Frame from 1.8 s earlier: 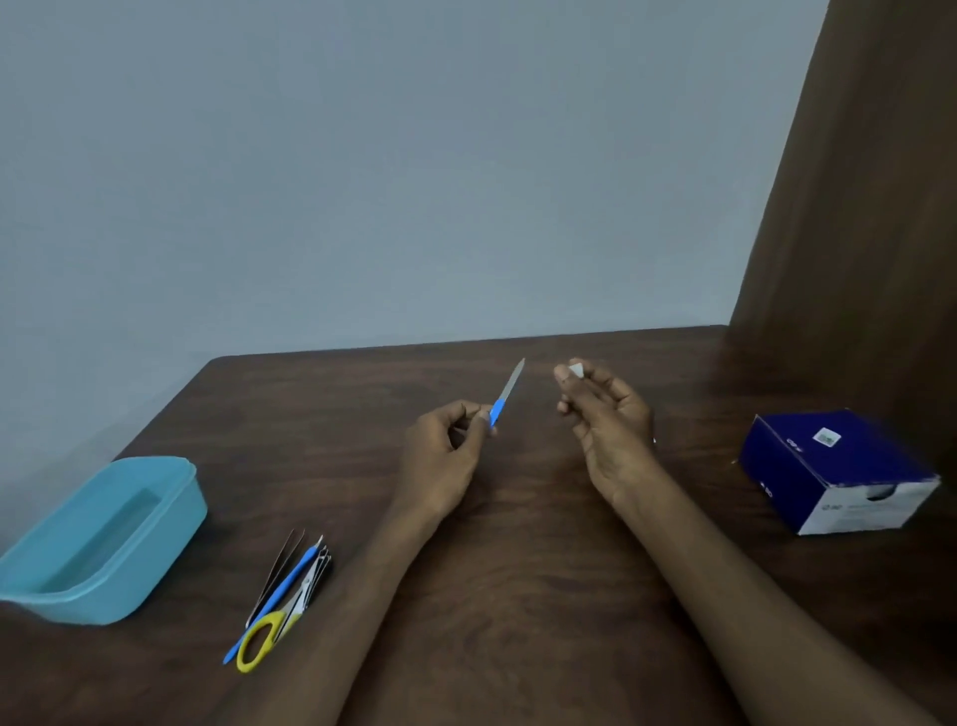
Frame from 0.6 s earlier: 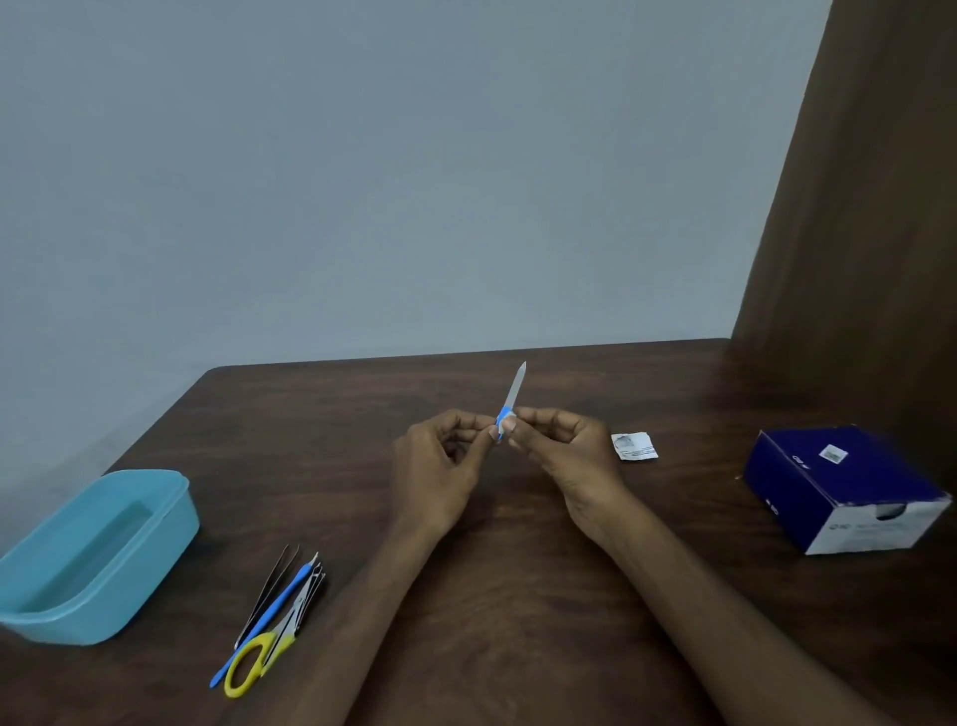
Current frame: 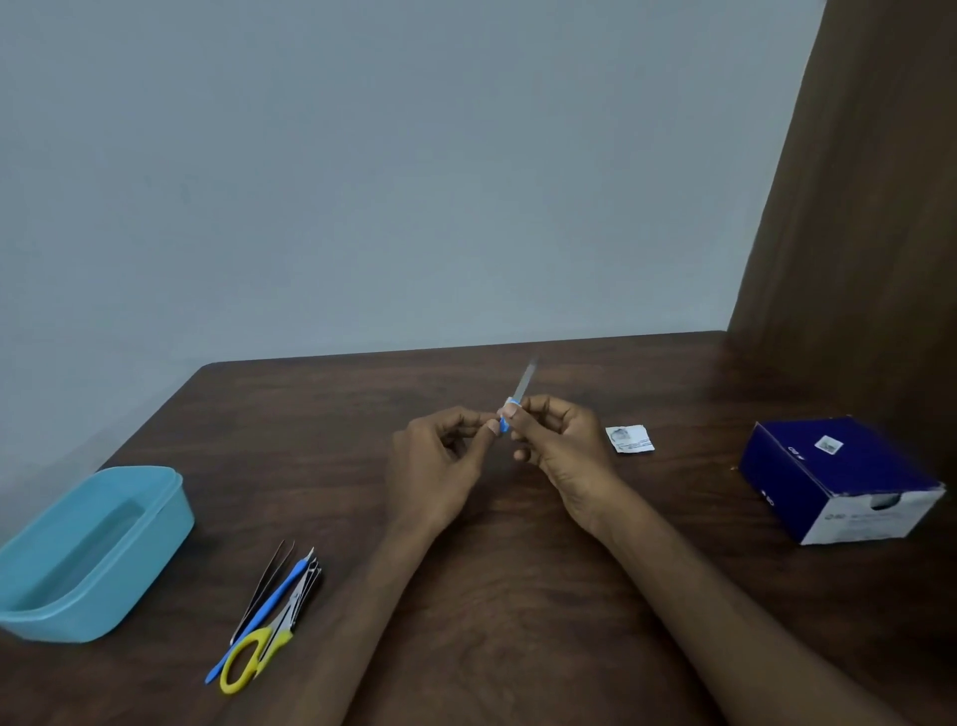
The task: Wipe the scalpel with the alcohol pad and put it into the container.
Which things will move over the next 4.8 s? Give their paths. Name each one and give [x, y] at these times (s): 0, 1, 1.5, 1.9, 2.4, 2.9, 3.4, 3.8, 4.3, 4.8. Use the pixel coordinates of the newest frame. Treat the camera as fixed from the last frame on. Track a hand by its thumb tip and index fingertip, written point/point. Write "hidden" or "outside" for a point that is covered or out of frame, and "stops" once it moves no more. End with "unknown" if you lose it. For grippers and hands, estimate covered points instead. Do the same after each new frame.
short blue-handled metal blade (scalpel): [517, 398] [473, 423] [477, 432] [485, 430] [477, 425] [479, 424] [477, 421] [493, 413] [502, 409] [511, 416]
small white alcohol pad: [511, 404] [486, 440] [481, 434] [488, 442] [488, 446] [488, 444] [488, 442] [530, 393] [508, 400] [518, 400]
left hand: [494, 421]/[497, 425] [467, 405]/[469, 420] [473, 407]/[470, 431] [484, 410]/[484, 418] [468, 406]/[471, 422] [473, 405]/[476, 418] [472, 404]/[476, 411] [486, 416]/[483, 410] [496, 427]/[499, 425] [502, 434]/[505, 433]
right hand: [507, 409]/[505, 415] [477, 443]/[492, 434] [496, 422]/[480, 431] [479, 449]/[484, 452] [478, 449]/[484, 452] [479, 447]/[483, 449] [477, 446]/[484, 456] [521, 396]/[515, 403] [511, 402]/[494, 409] [516, 400]/[502, 411]

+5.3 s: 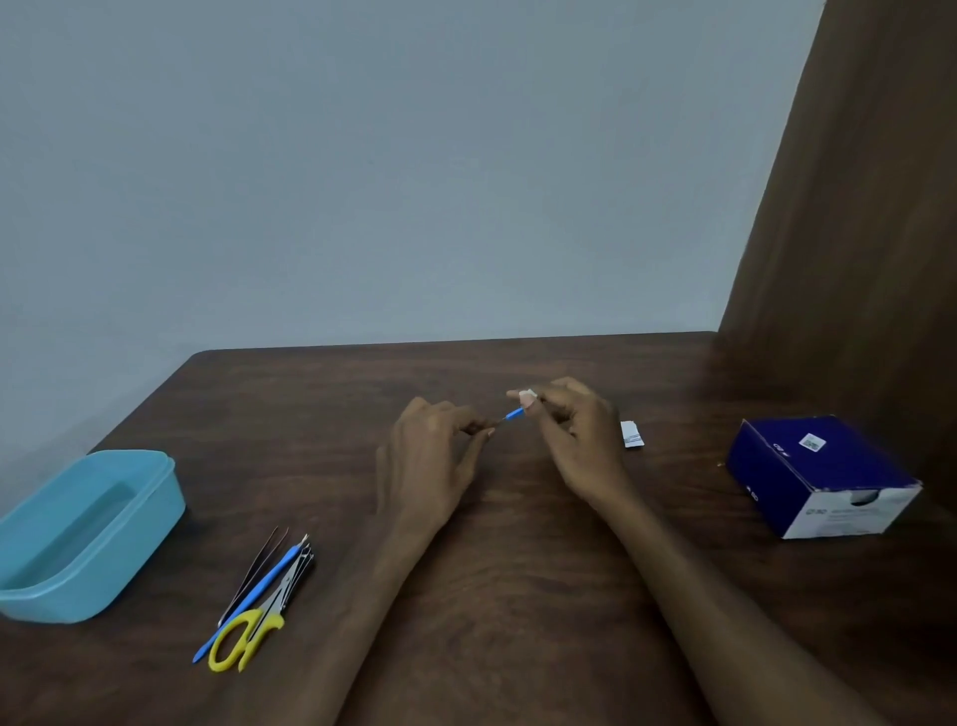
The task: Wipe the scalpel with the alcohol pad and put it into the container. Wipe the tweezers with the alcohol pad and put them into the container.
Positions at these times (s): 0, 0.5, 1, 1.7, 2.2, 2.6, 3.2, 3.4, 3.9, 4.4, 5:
short blue-handled metal blade (scalpel): [498, 422] [495, 419] [482, 396] [239, 428] hidden hidden hidden hidden hidden hidden hidden
small white alcohol pad: [526, 397] [513, 410] [502, 403] [475, 445] [436, 501] [435, 507] [440, 503] [440, 505] [441, 505] [455, 467] [515, 413]
long blue tool with small metal tip: [253, 596] [253, 596] [253, 596] [253, 596] [253, 596] [253, 596] [253, 596] [253, 596] [261, 588] [383, 464] [500, 375]
left hand: [490, 427]/[485, 423] [483, 418]/[476, 418] [477, 407]/[471, 405] [234, 429]/[225, 433] [87, 536]/[80, 540] [149, 548]/[36, 536] [195, 576]/[189, 537] [199, 660]/[189, 657] [195, 646]/[161, 669] [355, 535]/[354, 539] [479, 416]/[478, 414]
right hand: [528, 392]/[514, 390] [513, 405]/[507, 417] [499, 400]/[487, 422] [476, 431]/[471, 425] [431, 488]/[432, 486] [430, 493]/[429, 493] [435, 489]/[434, 491] [434, 488]/[435, 493] [436, 490]/[435, 494] [460, 467]/[461, 462] [516, 415]/[520, 409]

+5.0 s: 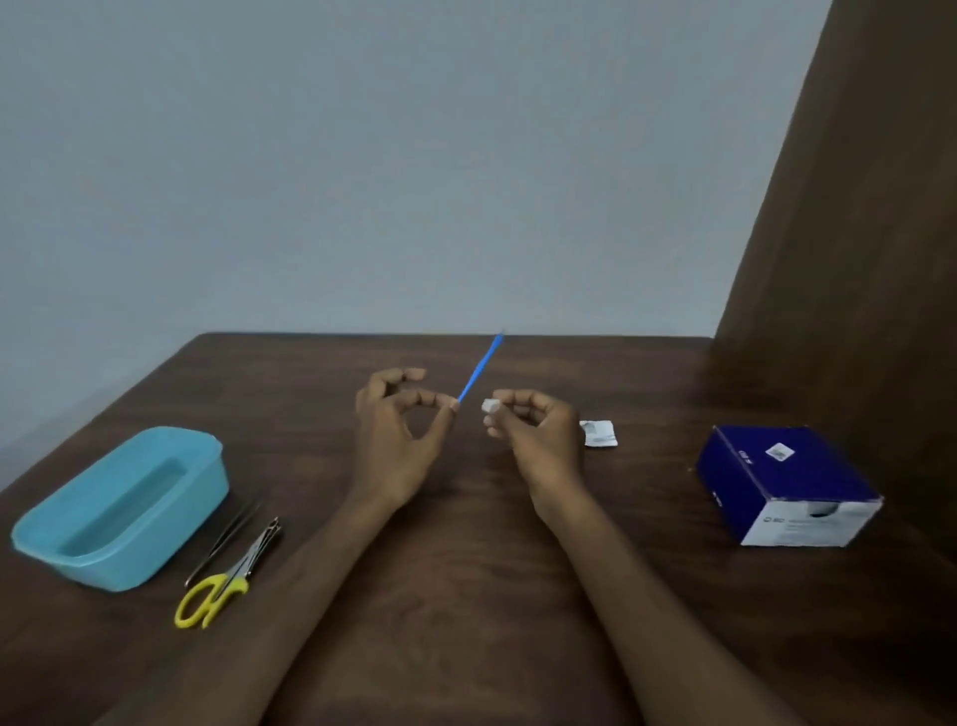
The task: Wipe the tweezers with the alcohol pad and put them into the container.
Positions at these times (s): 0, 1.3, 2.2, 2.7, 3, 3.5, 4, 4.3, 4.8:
small white alcohol pad: [490, 406] [476, 391] [475, 399] [454, 416] [455, 421] [477, 388] [488, 379] [502, 373] [501, 373]
long blue tool with small metal tip: [480, 368] [491, 367] [494, 378] [446, 382] [447, 384] [493, 376] [503, 370] [508, 375] [498, 383]
left hand: [454, 407]/[451, 404] [456, 400]/[460, 404] [455, 388]/[455, 379] [442, 378]/[446, 380] [442, 378]/[445, 383] [444, 377]/[453, 388] [472, 401]/[476, 408] [473, 406]/[471, 405] [451, 389]/[465, 413]
right hand: [491, 408]/[495, 402] [497, 406]/[477, 393] [469, 399]/[470, 415] [448, 421]/[452, 426] [447, 424]/[453, 428] [472, 388]/[474, 397] [482, 379]/[478, 383] [494, 372]/[493, 374] [490, 375]/[489, 381]

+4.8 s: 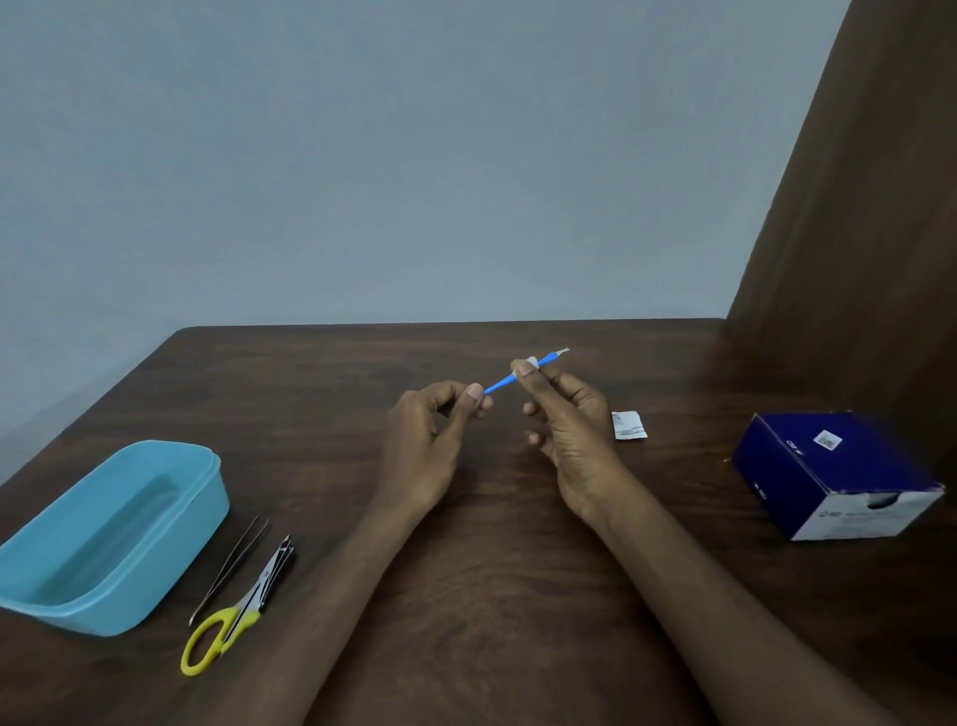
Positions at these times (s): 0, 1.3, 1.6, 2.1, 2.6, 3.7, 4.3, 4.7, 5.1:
small white alcohol pad: [526, 365] [520, 362] [536, 356] [550, 350] [557, 351] [534, 355] [541, 360] [555, 354] [528, 363]
left hand: [472, 384]/[488, 410] [473, 374]/[474, 428] [483, 377]/[487, 413] [491, 391]/[487, 401] [496, 408]/[482, 403] [488, 390]/[487, 409] [501, 414]/[493, 408] stops
right hand: [515, 367]/[512, 374] [514, 365]/[500, 360] [531, 354]/[520, 352] [542, 349]/[533, 347] [553, 349]/[544, 352] [533, 357]/[522, 357] [535, 360]/[523, 362] [550, 354]/[540, 356] [521, 368]/[513, 370]

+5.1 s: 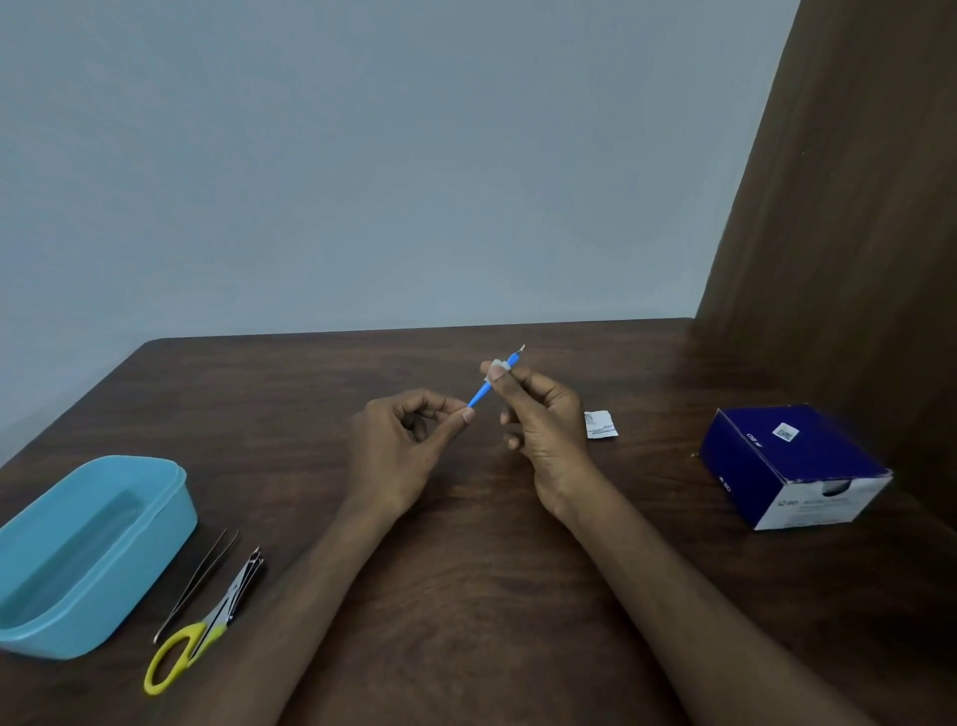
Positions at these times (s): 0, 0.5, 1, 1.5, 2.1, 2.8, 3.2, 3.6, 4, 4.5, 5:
small white alcohol pad: [498, 367] [509, 362] [522, 358] [523, 357] [489, 373] [487, 377] [477, 384] [466, 398] [456, 413] [471, 389] [487, 374]
long blue tool with small metal tip: [490, 383] [495, 385] [502, 382] [501, 381] [486, 390] [485, 387] [490, 367] [450, 398] [429, 378] [478, 374] [498, 368]
left hand: [469, 412]/[463, 412] [473, 418]/[464, 413] [470, 410]/[471, 423] [467, 405]/[472, 428] [474, 425]/[462, 413] [473, 424]/[468, 414] [475, 426]/[445, 392] [459, 392]/[444, 397] [424, 377]/[439, 382] [440, 375]/[451, 385] [466, 403]/[467, 406]
right hand: [491, 371]/[484, 374] [503, 364]/[499, 364] [514, 361]/[511, 361] [512, 359]/[512, 364] [482, 375]/[480, 383] [479, 380]/[478, 388] [469, 379]/[476, 392] [450, 413]/[467, 425] [448, 415]/[459, 418] [463, 387]/[470, 397] [486, 372]/[481, 378]

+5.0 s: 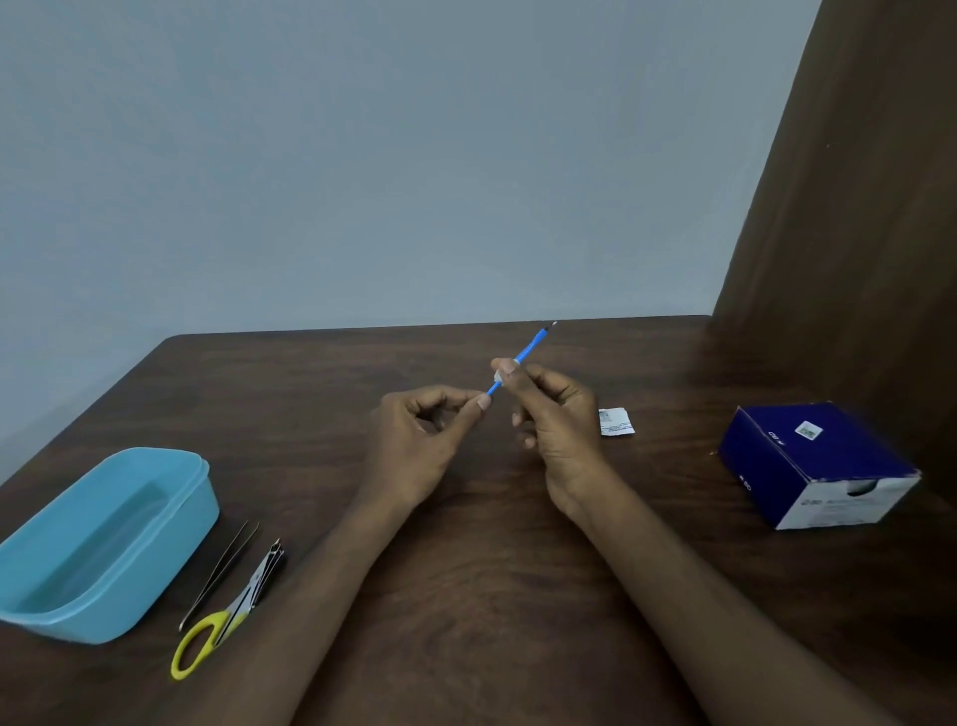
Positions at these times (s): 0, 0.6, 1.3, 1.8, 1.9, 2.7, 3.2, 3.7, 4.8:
small white alcohol pad: [504, 370] [551, 355] [509, 379] [475, 410] [482, 407] [453, 456] [462, 458] [460, 455] [470, 423]
long blue tool with small metal tip: [514, 364] [512, 382] [468, 400] [439, 387] [444, 394] [81, 518] [91, 530] hidden hidden
metal tweezers: [220, 573] [220, 573] [220, 573] [220, 573] [220, 573] [220, 573] [220, 573] [220, 573] [314, 472]
left hand: [482, 399]/[483, 402] [478, 405]/[472, 404] [465, 408]/[458, 407] [433, 397]/[422, 408] [439, 402]/[428, 409] [64, 543]/[36, 549] [79, 560]/[21, 564] [128, 531]/[43, 502] [320, 467]/[295, 470]
right hand: [502, 368]/[497, 374] [551, 351]/[544, 354] [510, 374]/[509, 381] [479, 417]/[478, 392] [488, 419]/[481, 395] [447, 441]/[434, 433] [453, 443]/[438, 435] [454, 442]/[442, 437] [470, 426]/[469, 407]

